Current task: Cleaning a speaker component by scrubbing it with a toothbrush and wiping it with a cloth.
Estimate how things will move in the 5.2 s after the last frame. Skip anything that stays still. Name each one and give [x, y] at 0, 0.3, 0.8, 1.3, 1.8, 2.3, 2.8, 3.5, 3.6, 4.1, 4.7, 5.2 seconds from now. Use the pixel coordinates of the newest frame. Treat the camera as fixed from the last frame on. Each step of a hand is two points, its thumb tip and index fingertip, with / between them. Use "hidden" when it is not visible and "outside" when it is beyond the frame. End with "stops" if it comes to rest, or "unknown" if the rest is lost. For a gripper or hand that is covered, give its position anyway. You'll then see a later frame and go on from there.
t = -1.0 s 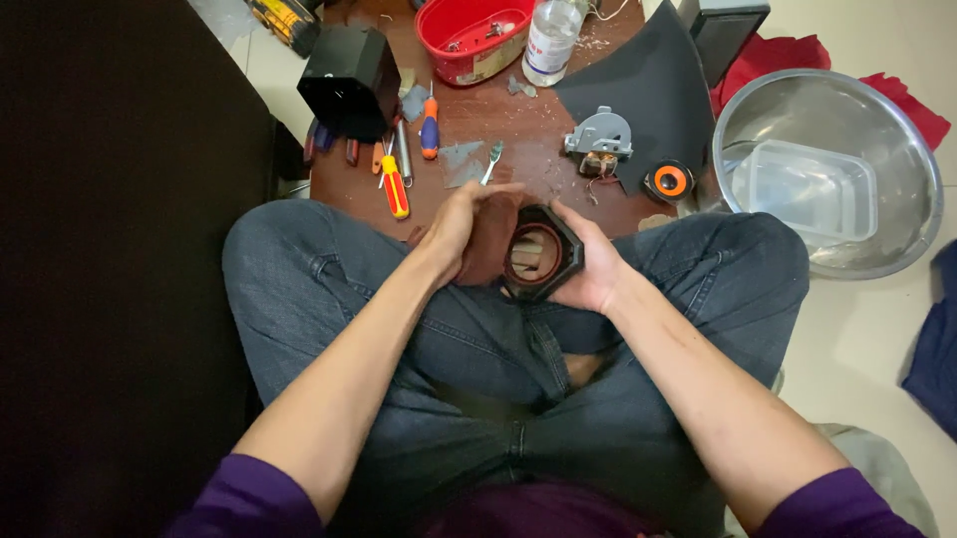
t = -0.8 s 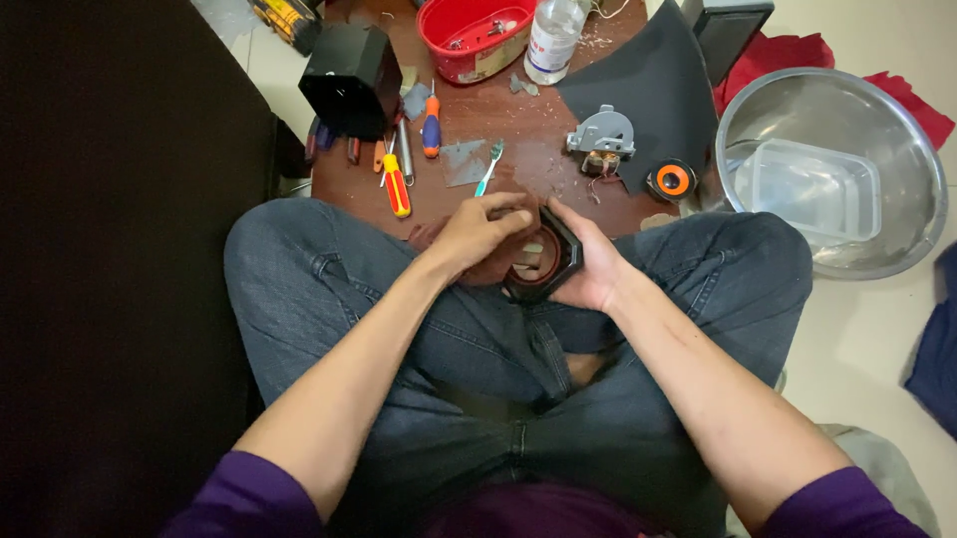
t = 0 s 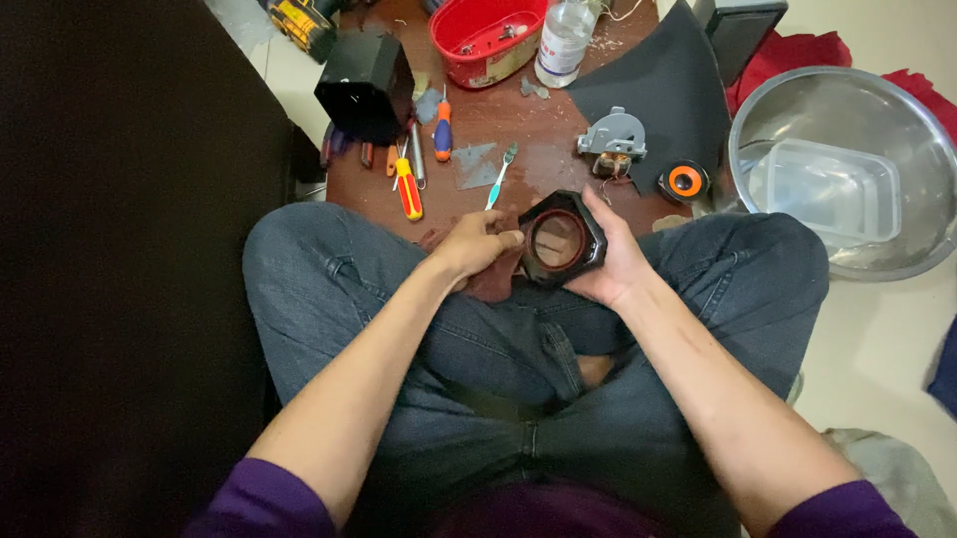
black speaker frame with red ring: [561, 239] [571, 221] [565, 233] [554, 237] [552, 235] [551, 232] [552, 236] [551, 254] [549, 254] [552, 228] [532, 214] [527, 203]
brown cloth: [490, 272] [472, 249] [471, 241] [465, 235] [472, 242] [516, 258] [472, 228] [486, 257] [477, 258] [465, 247] [490, 262] [503, 268]
left hand: [522, 239]/[514, 226] [480, 197]/[454, 194] [529, 257]/[527, 247] [525, 250]/[534, 237] [548, 261]/[554, 261] [530, 208]/[538, 221] [458, 155]/[464, 161] [539, 238]/[545, 203] [535, 235]/[536, 206] [537, 219]/[520, 219] [527, 230]/[514, 243] [534, 221]/[526, 237]
right hand: [590, 185]/[542, 199] [612, 168]/[559, 181] [593, 181]/[549, 195] [577, 184]/[537, 204] [577, 183]/[535, 200] [545, 194]/[531, 204] [593, 184]/[544, 197] [561, 200]/[528, 216] [560, 200]/[527, 214] [565, 191]/[536, 201] [532, 204]/[526, 185] [531, 179]/[523, 159]

